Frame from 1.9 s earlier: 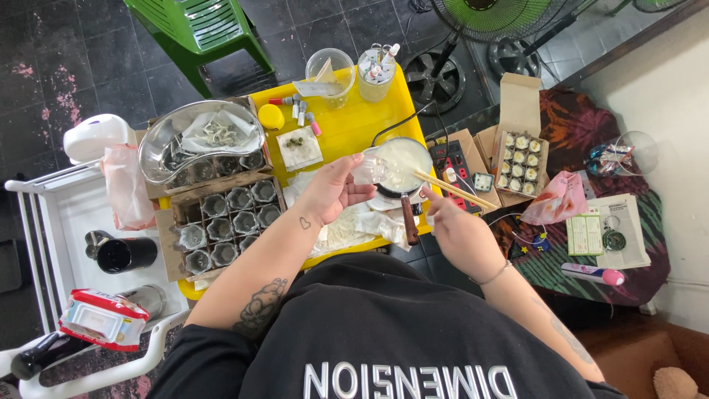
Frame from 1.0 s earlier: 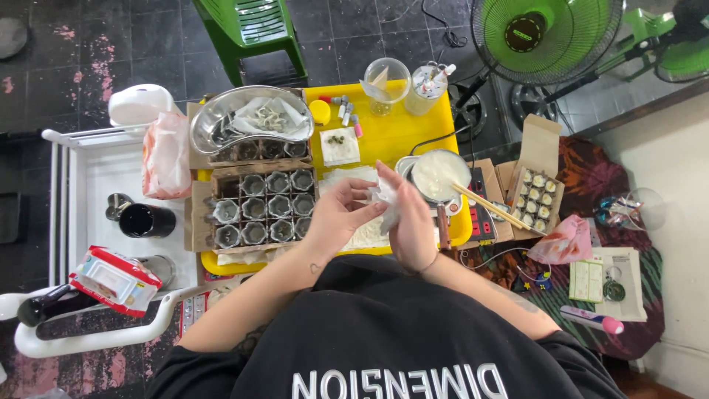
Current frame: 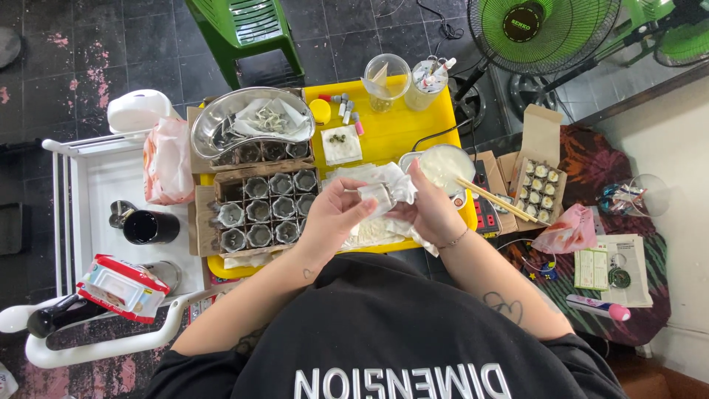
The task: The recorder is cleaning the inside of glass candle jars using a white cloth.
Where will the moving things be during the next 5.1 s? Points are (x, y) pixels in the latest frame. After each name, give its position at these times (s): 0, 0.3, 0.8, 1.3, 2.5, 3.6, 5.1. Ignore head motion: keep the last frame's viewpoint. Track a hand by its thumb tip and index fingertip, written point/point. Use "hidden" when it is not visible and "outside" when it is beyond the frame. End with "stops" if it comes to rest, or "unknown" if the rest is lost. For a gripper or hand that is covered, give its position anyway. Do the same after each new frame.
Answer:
small faceted glass candle jar: (374, 198) (376, 209) (377, 201) (365, 202) (387, 206) (376, 213) (512, 218)
white cloth: (393, 185) (394, 210) (402, 215) (378, 209) (406, 209) (395, 211) (524, 242)
left hand: (367, 200)/(367, 188) (379, 230)/(373, 210) (383, 218)/(372, 198) (347, 183)/(365, 194) (372, 199)/(376, 202) (390, 229)/(384, 191) (442, 185)/(437, 182)
right hand: (418, 161)/(384, 177) (398, 186)/(370, 196) (401, 187)/(380, 208) (392, 206)/(373, 185) (399, 200)/(387, 183) (388, 212)/(382, 193) (542, 206)/(507, 200)

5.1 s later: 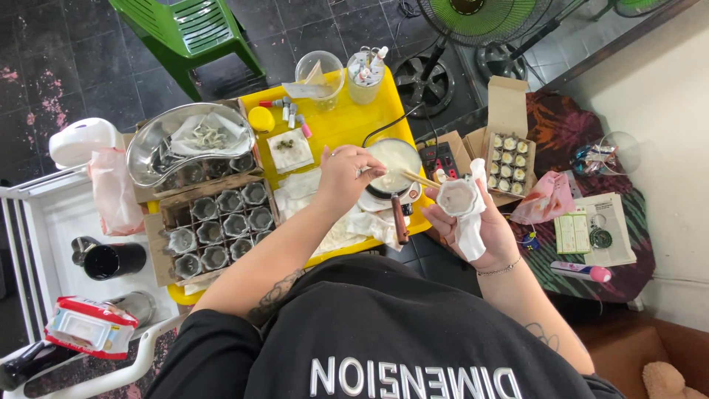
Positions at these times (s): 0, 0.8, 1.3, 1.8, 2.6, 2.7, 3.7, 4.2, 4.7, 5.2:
small faceted glass candle jar: (456, 198) (449, 193) (373, 187) (325, 215) (336, 226) (334, 224) (326, 227) (327, 223) (318, 225) (327, 232)
white cloth: (471, 222) (464, 217) (401, 198) (354, 211) (363, 219) (364, 222) (352, 230) (366, 229) (365, 233) (358, 238)
left hand: (384, 175)/(380, 172) (345, 194)/(364, 176) (339, 205)/(337, 172) (336, 232)/(318, 182) (329, 240)/(331, 206) (327, 240)/(329, 204) (334, 245)/(322, 215) (330, 247)/(305, 192) (333, 247)/(301, 186) (332, 246)/(329, 207)
right hand: (484, 182)/(449, 181) (476, 175)/(438, 178) (395, 177)/(376, 167) (338, 194)/(326, 180) (353, 197)/(345, 182) (354, 197)/(341, 186) (337, 212)/(329, 195) (354, 203)/(336, 190) (344, 233)/(339, 210) (338, 227)/(348, 212)

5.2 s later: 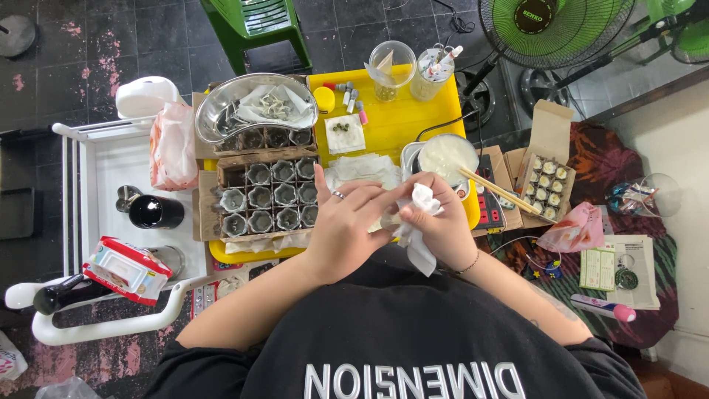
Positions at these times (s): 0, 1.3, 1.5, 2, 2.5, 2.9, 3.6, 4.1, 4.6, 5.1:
small faceted glass candle jar: (390, 214) (381, 205) (383, 207) (383, 209) (387, 202) (379, 206) (376, 208) (383, 215) (381, 214) (387, 216)
white cloth: (420, 225) (414, 226) (413, 225) (416, 222) (423, 216) (401, 225) (403, 220) (407, 236) (408, 233) (413, 242)
left hand: (390, 230)/(400, 190) (396, 229)/(380, 169) (394, 230)/(387, 182) (390, 226)/(396, 195) (387, 222)/(384, 180) (381, 221)/(392, 183) (384, 223)/(384, 187) (385, 234)/(398, 193) (393, 233)/(392, 180) (386, 232)/(400, 191)
right hand: (404, 211)/(413, 199) (407, 213)/(415, 202) (405, 214)/(417, 206) (403, 198)/(417, 198) (430, 183)/(420, 180) (403, 201)/(391, 186) (405, 191)/(392, 190) (404, 207)/(387, 192) (400, 201)/(389, 194) (413, 207)/(392, 200)

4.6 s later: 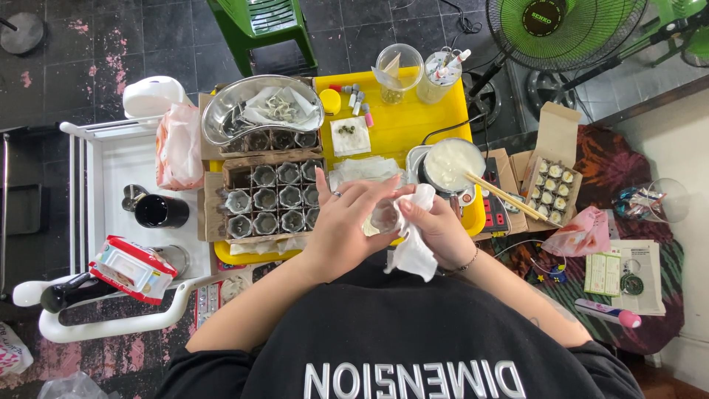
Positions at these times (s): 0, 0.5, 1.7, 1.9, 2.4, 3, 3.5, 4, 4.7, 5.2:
small faceted glass candle jar: (387, 216) (392, 218) (400, 208) (401, 214) (382, 217) (370, 203) (378, 195) (387, 182) (378, 202) (385, 202)
white cloth: (413, 235) (418, 244) (424, 242) (424, 245) (411, 227) (429, 177) (395, 193) (406, 183) (391, 195) (401, 214)
left hand: (398, 235)/(398, 183) (391, 234)/(406, 193) (403, 243)/(368, 151) (406, 241)/(392, 175) (393, 237)/(391, 200) (345, 199)/(383, 185) (377, 206)/(387, 182) (396, 199)/(380, 167) (369, 184)/(390, 184) (384, 210)/(395, 198)
right hand: (405, 203)/(394, 196) (418, 209)/(397, 202) (423, 211)/(414, 192) (424, 213)/(420, 200) (419, 194)/(407, 197) (474, 164)/(444, 146) (413, 203)/(411, 189) (408, 199)/(409, 192) (405, 214)/(402, 183) (417, 216)/(407, 203)

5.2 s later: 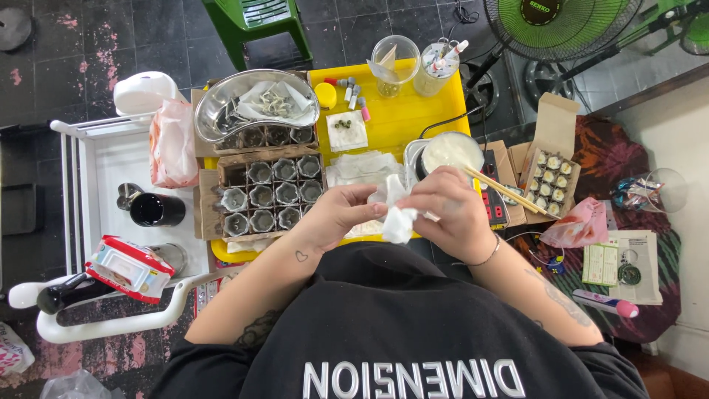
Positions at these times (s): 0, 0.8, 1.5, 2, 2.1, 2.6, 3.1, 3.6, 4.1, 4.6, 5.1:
small faceted glass candle jar: (382, 201) (393, 189) (391, 186) (396, 197) (396, 196) (391, 207) (382, 195) (360, 196) (342, 187) (345, 198) (344, 190)
white cloth: (398, 213) (416, 185) (431, 203) (417, 194) (420, 197) (447, 179) (416, 203) (389, 201) (386, 196) (361, 212) (406, 208)
left hand: (382, 209)/(392, 196) (415, 203)/(394, 167) (378, 186)/(395, 182) (395, 205)/(408, 198) (398, 206)/(410, 197) (368, 198)/(406, 193) (378, 200)/(393, 198) (348, 192)/(369, 189) (318, 190)/(351, 176) (325, 187)/(369, 183) (315, 184)/(359, 179)
right hand: (414, 214)/(404, 201) (420, 193)/(416, 178) (433, 204)/(435, 178) (421, 200)/(437, 194) (422, 200)/(433, 193) (438, 193)/(429, 177) (408, 200)/(406, 190) (380, 201)/(383, 192) (381, 200)/(377, 178) (362, 206)/(355, 201) (394, 205)/(392, 202)

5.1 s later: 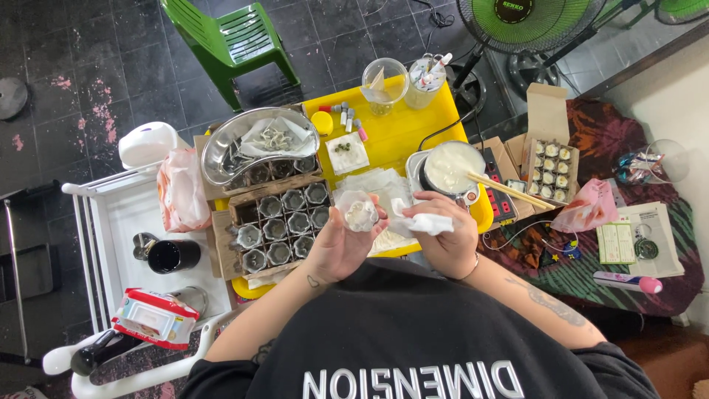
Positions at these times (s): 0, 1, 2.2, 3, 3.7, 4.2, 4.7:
small faceted glass candle jar: (358, 212) (263, 213) (250, 212) stops
white cloth: (422, 221) (410, 209) (421, 211) (423, 213) (424, 208) (412, 201) (396, 212)
small faceted glass candle jar: (247, 235) hidden (260, 234) (257, 234) (297, 215) (400, 204) (393, 204)
left hand: (329, 210)/(371, 198) (283, 211)/(257, 200) (273, 243)/(248, 236) (271, 239)/(247, 235) (274, 209)/(307, 202) (404, 219)/(395, 193) (389, 220)/(381, 194)
right hand: (410, 219)/(408, 217) (414, 205)/(397, 206) (422, 209)/(408, 212) (427, 210)/(411, 216) (426, 209)/(411, 207) (431, 188)/(406, 175) (408, 223)/(397, 204)

